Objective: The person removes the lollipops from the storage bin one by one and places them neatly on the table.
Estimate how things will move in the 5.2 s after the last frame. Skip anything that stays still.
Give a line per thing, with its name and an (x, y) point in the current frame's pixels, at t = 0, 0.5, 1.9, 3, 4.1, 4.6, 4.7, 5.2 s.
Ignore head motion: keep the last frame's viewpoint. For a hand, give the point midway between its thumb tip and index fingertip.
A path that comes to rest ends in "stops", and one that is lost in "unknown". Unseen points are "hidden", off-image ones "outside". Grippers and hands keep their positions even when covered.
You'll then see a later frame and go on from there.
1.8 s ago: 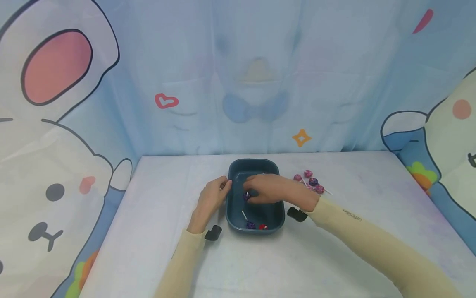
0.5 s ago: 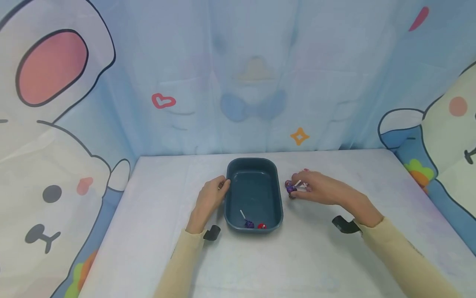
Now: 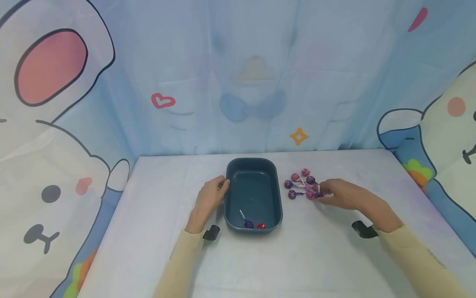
right hand: (328, 196) (339, 200) (330, 185) (312, 179) (281, 187) (266, 206) (264, 209) (261, 220)

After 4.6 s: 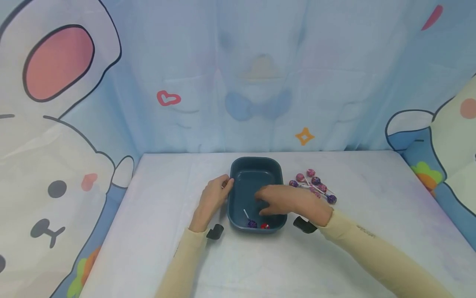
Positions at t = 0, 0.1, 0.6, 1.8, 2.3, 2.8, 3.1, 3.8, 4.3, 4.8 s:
purple lollipop: (252, 223) (252, 223) (251, 223) (254, 213) (264, 204) (287, 199) (303, 203) (341, 190) stops
right hand: (270, 206) (268, 210) (265, 221) (267, 214) (276, 207) (298, 202) (313, 205) (348, 193) (350, 193) (349, 188)

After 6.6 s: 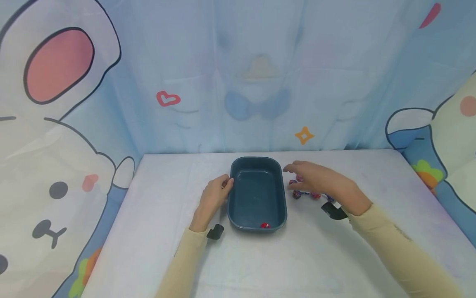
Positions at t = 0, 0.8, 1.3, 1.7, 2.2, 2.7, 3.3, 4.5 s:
red lollipop: (266, 225) (266, 225) (264, 225) (264, 225) (263, 223) (265, 211) (276, 201) hidden
right hand: (297, 180) (276, 210) (276, 223) (276, 225) (276, 221) (277, 212) (288, 203) unknown

